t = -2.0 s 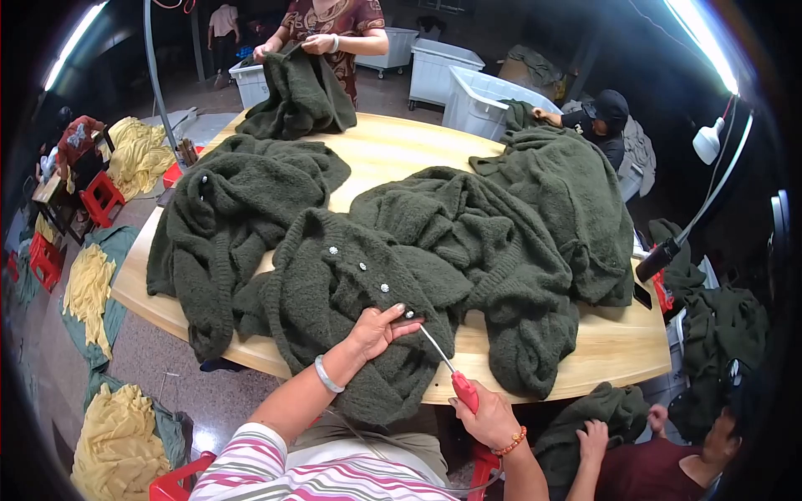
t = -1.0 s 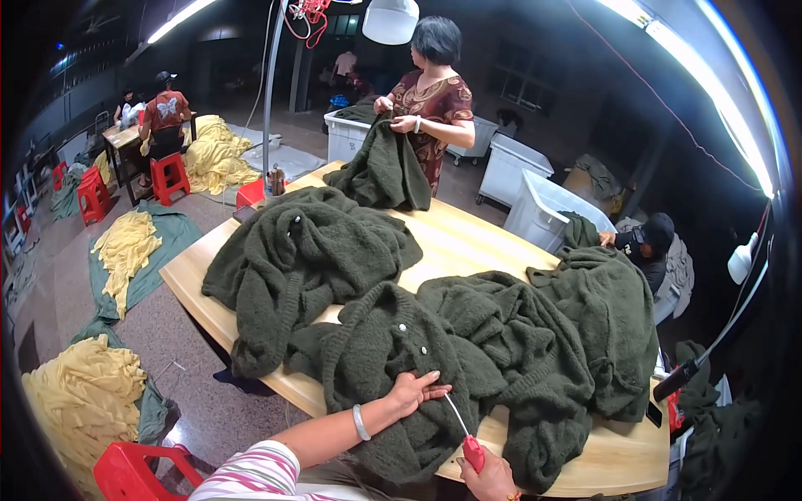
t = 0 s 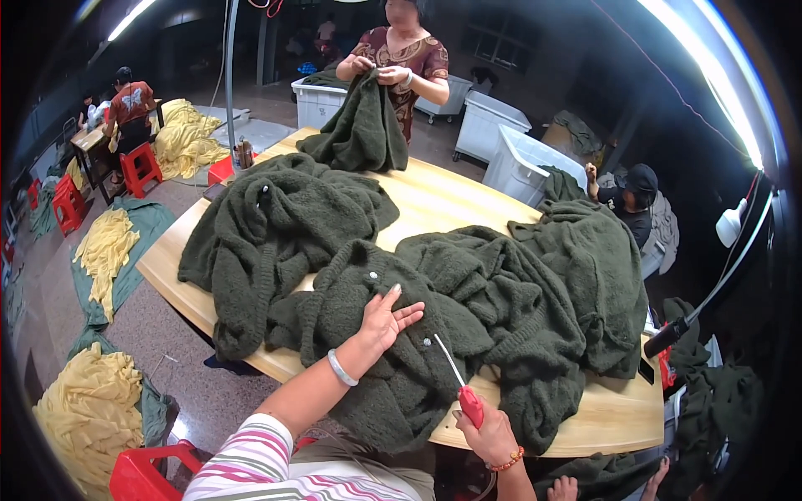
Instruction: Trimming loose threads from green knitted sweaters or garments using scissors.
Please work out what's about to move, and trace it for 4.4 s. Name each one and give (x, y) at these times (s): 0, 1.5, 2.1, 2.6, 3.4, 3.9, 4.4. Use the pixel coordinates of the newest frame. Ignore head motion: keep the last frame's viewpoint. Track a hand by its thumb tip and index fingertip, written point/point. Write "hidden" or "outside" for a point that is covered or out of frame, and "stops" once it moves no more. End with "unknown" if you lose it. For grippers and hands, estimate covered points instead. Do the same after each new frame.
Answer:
red air blow gun with metal nozzle: (469, 401) (456, 420) hidden hidden (620, 396) (632, 345) (598, 356)
green knitted cardigan: (380, 344) (391, 349) (412, 363) (594, 354) (649, 409) stops
green knitted cardigan: (501, 307) (501, 307) (501, 307) (501, 307) (517, 310) (497, 292) (517, 311)
bunch of green knitted sweaters: (591, 276) (591, 276) (591, 276) (591, 276) (591, 276) (593, 284) (612, 287)
left hand: (396, 286)/(400, 290) (342, 326)/(333, 317) (415, 401)/(434, 362) (639, 388)/(649, 357) (496, 363)/(514, 348) (442, 332)/(456, 318) (466, 363)/(480, 351)
right hand: (459, 415)/(467, 404) (447, 433)/(452, 420) (422, 442)/(425, 418) (648, 405)/(650, 386) (608, 401)/(608, 405) (625, 351)/(626, 349) (591, 357)/(591, 353)

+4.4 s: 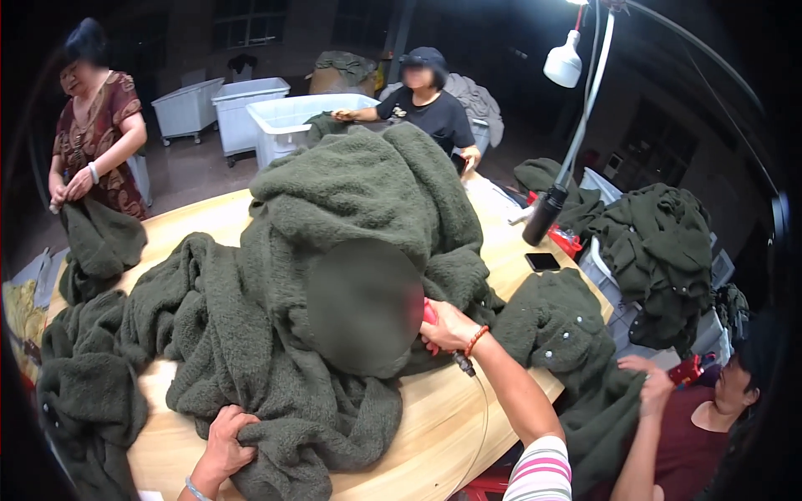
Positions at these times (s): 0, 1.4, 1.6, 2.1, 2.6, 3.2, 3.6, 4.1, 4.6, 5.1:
red air blow gun with metal nozzle: (429, 316) (455, 393) (435, 414) (452, 424) (441, 428) (463, 419) (460, 425) (455, 440) (434, 472) (450, 457)
green knitted cardigan: (244, 363) outside (220, 462) (223, 460) outside (257, 423) (241, 419) (253, 420) (267, 421) (264, 414)
bunch of green knitted sweaters: (370, 232) (376, 270) stops
left hand: (251, 444)/(252, 425) outside outside outside/(296, 487) outside/(292, 486) (321, 418)/(295, 379) (311, 399)/(307, 391) (328, 413)/(332, 395) (337, 420)/(340, 410) (367, 409)/(360, 383)
right hand: (418, 325)/(415, 318) (447, 414)/(439, 385) (432, 434)/(421, 408) (446, 446)/(435, 414) (437, 451)/(426, 423) (457, 436)/(449, 412) (454, 445)/(446, 419) (452, 457)/(443, 432) (438, 491)/(429, 465) (448, 473)/(442, 448)

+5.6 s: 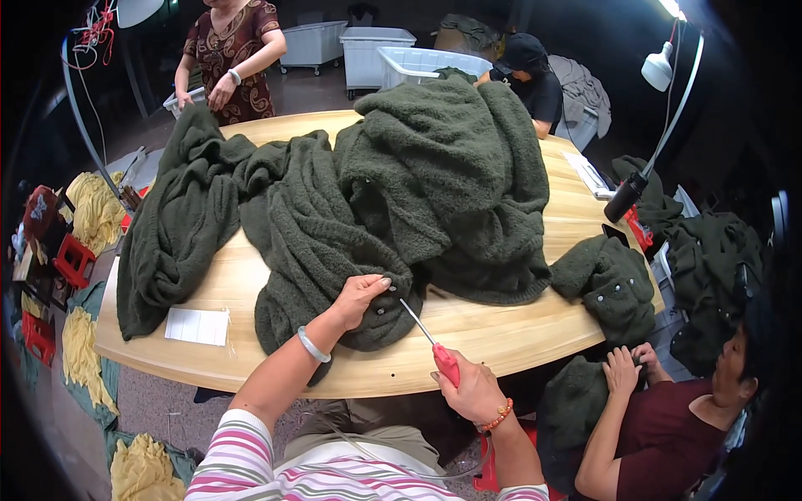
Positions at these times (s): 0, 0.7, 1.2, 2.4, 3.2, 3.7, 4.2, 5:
red air blow gun with metal nozzle: (444, 361) (462, 360) (451, 373) (451, 367) (396, 375) (392, 373) (399, 371) (431, 354)
green knitted cardigan: (323, 244) (319, 250) (317, 250) (312, 259) (313, 254) (312, 257) (307, 251) (294, 255)
left hand: (389, 280)/(395, 288) (379, 332)/(374, 304) (363, 272)/(373, 275) (266, 204)/(290, 192) (302, 293)/(308, 289) (301, 298)/(308, 294) (262, 292)/(275, 280) (278, 225)/(263, 218)
right hand: (437, 376)/(446, 353) (454, 373)/(457, 351) (445, 389)/(445, 360) (443, 381)/(443, 354) (395, 393)/(395, 365) (390, 391)/(391, 364) (391, 389)/(387, 362) (422, 371)/(424, 351)

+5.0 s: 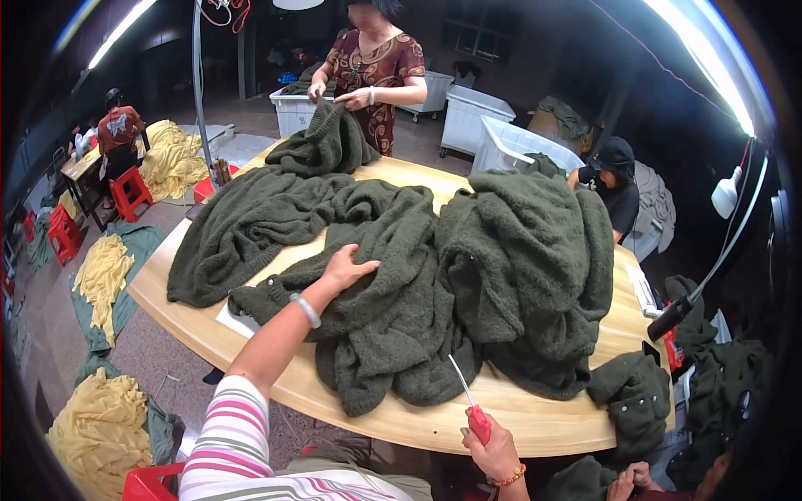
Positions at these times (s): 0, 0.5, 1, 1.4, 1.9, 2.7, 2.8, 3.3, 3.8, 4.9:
red air blow gun with metal nozzle: (477, 421) (499, 411) (373, 366) (498, 338) (488, 406) (406, 427) (402, 431) (406, 405) (398, 400) (402, 373)
green knitted cardigan: (376, 294) (382, 319) (377, 313) (390, 318) (388, 325) (387, 321) (387, 320) (387, 318) (389, 318) (388, 311)
left hand: (373, 262)/(357, 250) (375, 431)/(381, 420) (367, 359)/(365, 353) (349, 395)/(346, 388) (337, 349)/(349, 353) (350, 353)/(352, 357) (348, 354)/(351, 357) (352, 325)/(357, 326) (347, 328)/(352, 329) (359, 307)/(361, 308)
right hand: (465, 433)/(471, 417) (484, 419)/(489, 400) (375, 382)/(374, 354) (483, 349)/(489, 340) (475, 416)/(482, 396) (406, 442)/(410, 420) (404, 441)/(407, 420) (405, 418)/(409, 397) (396, 413)/(401, 392) (397, 388)/(407, 371)

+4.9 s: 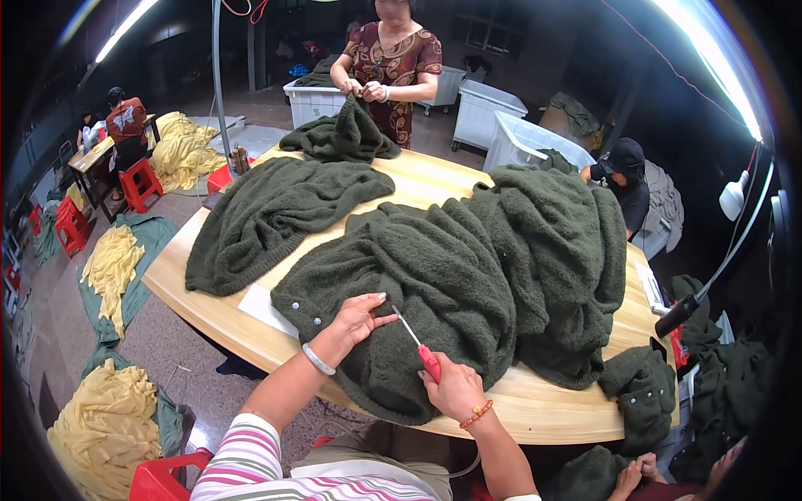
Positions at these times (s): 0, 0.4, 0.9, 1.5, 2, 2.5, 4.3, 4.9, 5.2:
red air blow gun with metal nozzle: (427, 361) (427, 364) (428, 381) (462, 360) stops
left hand: (382, 296)/(385, 297) (378, 292)/(383, 292) (380, 305)/(381, 306) (385, 310)/(387, 305) stops
right hand: (423, 375)/(431, 359) (423, 378)/(432, 360) (424, 394)/(426, 375) (446, 363)/(448, 350) (446, 366)/(446, 352) stops

